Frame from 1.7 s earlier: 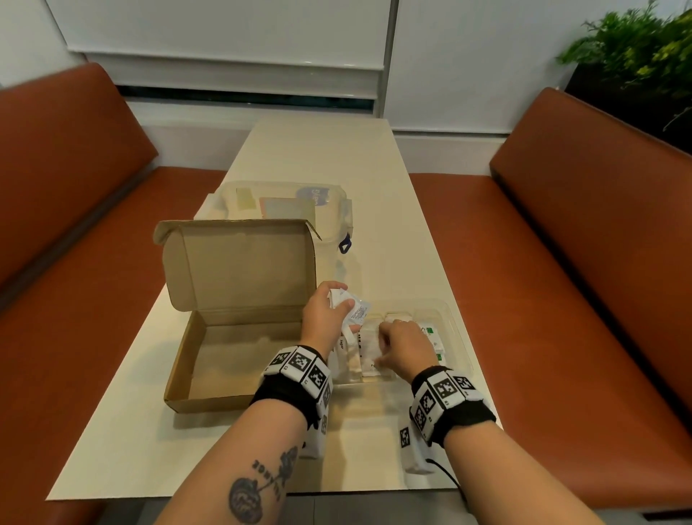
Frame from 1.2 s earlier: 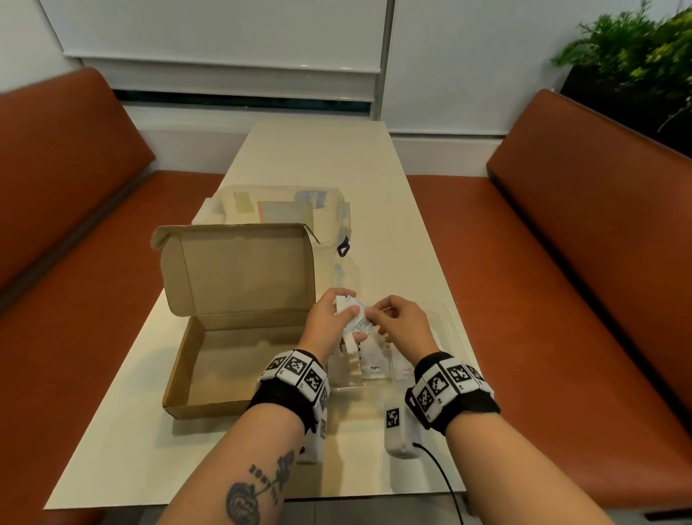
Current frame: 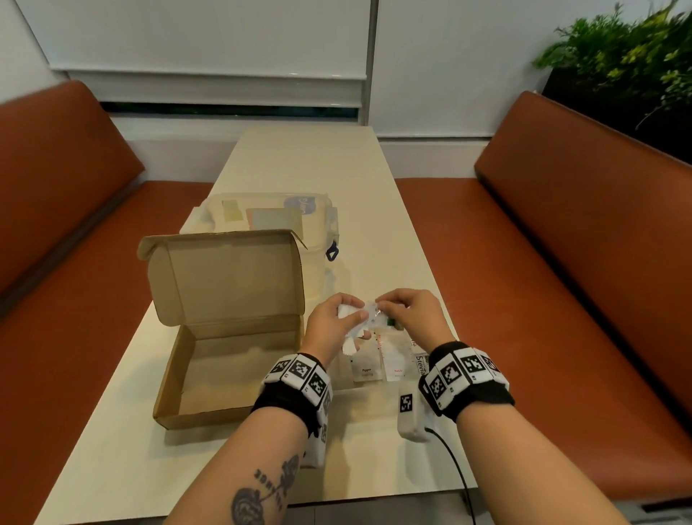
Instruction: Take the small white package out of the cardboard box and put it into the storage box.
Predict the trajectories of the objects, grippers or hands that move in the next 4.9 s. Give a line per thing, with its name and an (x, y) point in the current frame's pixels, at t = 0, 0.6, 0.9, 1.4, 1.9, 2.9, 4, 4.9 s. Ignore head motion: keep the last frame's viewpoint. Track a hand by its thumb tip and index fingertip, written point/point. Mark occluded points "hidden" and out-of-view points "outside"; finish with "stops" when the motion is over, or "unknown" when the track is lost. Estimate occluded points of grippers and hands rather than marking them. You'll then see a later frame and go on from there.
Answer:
bunch of small white packets: (351, 318) (358, 320) (362, 318) (364, 318) (362, 321) (362, 328) (328, 325) (328, 330)
white and green Stevia sachet: (379, 317) (391, 322) (394, 302) (394, 323) (417, 336) hidden hidden hidden
left hand: (366, 312)/(362, 309) (378, 323)/(369, 307) (382, 318)/(367, 301) (383, 323)/(373, 307) (367, 310)/(365, 300) (362, 317)/(366, 307) (325, 310)/(331, 309) (325, 317)/(330, 316)
right hand: (381, 303)/(377, 302) (389, 312)/(377, 301) (409, 306)/(414, 297) (391, 314)/(388, 312) (439, 348)/(431, 343) (397, 318)/(405, 318) (367, 358)/(371, 356) (368, 363)/(364, 353)

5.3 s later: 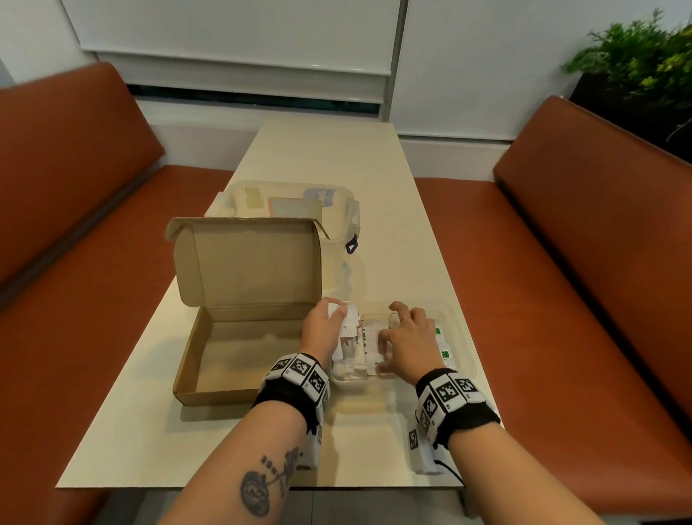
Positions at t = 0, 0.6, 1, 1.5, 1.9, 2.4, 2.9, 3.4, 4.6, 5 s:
bunch of small white packets: (344, 323) (358, 329) (351, 324) (376, 321) (375, 313) (359, 320) (362, 322) (350, 317) (348, 328) (362, 303)
white sachet with red print: hidden hidden (402, 334) (402, 334) (397, 311) (410, 357) (408, 355) hidden hidden hidden
white sachet with dark print: hidden hidden hidden hidden hidden hidden hidden (381, 325) (376, 348) hidden
left hand: (342, 307)/(347, 307) (373, 325)/(372, 312) (355, 321)/(359, 308) (389, 320)/(391, 318) (389, 308)/(386, 308) (357, 309)/(367, 309) (361, 312)/(372, 310) (359, 299)/(367, 294) (343, 289)/(357, 286) (366, 296)/(361, 289)
right hand: (371, 370)/(379, 354) (378, 315)/(378, 317) (409, 328)/(407, 322) (404, 324)/(402, 317) (398, 314)/(406, 317) (415, 360)/(413, 359) (414, 365)/(422, 356) (383, 323)/(389, 324) (369, 325)/(372, 331) (368, 303)/(377, 286)

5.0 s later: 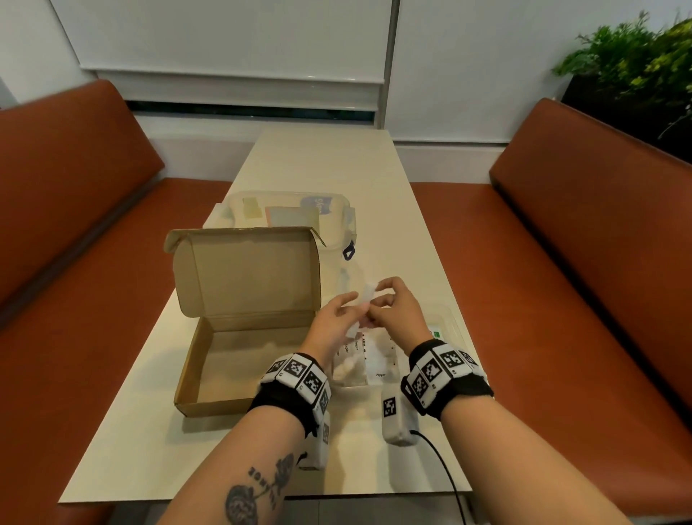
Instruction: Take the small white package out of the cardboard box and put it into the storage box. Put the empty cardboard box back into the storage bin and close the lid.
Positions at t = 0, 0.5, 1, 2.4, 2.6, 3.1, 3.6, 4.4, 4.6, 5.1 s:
brown cardboard box: (247, 324) (247, 324) (247, 324) (243, 331) (233, 341) (239, 333) (231, 330) (234, 191) (266, 180) (279, 221)
bunch of small white packets: (360, 308) (358, 324) (345, 355) hidden hidden hidden hidden hidden hidden hidden
left hand: (364, 302)/(359, 295) (354, 300)/(348, 295) (341, 306)/(346, 299) (143, 247)/(174, 272) (147, 295)/(149, 309) (166, 326)/(168, 338) (151, 344)/(169, 339) (151, 192)/(157, 202) (200, 184)/(207, 185) (235, 217)/(230, 211)
right hand: (367, 308)/(375, 291) (363, 323)/(367, 319) (348, 344)/(354, 337) (291, 264)/(290, 270) (279, 303)/(278, 289) (282, 340)/(290, 318) (276, 336)/(293, 313) (289, 198)/(310, 177) (312, 184)/(331, 167) (318, 214)/(319, 209)

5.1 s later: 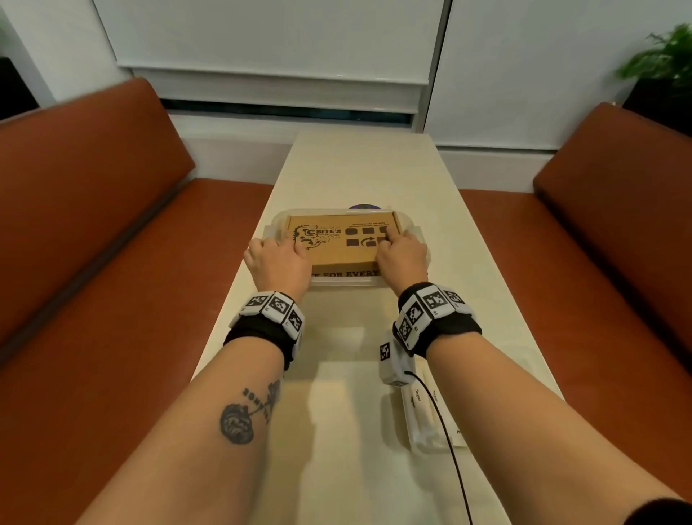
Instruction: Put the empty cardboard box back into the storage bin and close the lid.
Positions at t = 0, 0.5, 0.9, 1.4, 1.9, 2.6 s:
clear plastic tray of sachets: (449, 411) (449, 411) (449, 411) (449, 411) (472, 416) (388, 409)
left hand: (296, 239)/(287, 231) (305, 249)/(298, 246) (304, 252)/(297, 254) (392, 285)/(387, 295) (386, 353)/(390, 353) (310, 347)/(314, 350)
right hand: (388, 238)/(384, 230) (379, 257)/(382, 260) (377, 257)/(382, 260) (472, 276)/(461, 272) (534, 368)/(526, 369) (457, 358)/(448, 358)

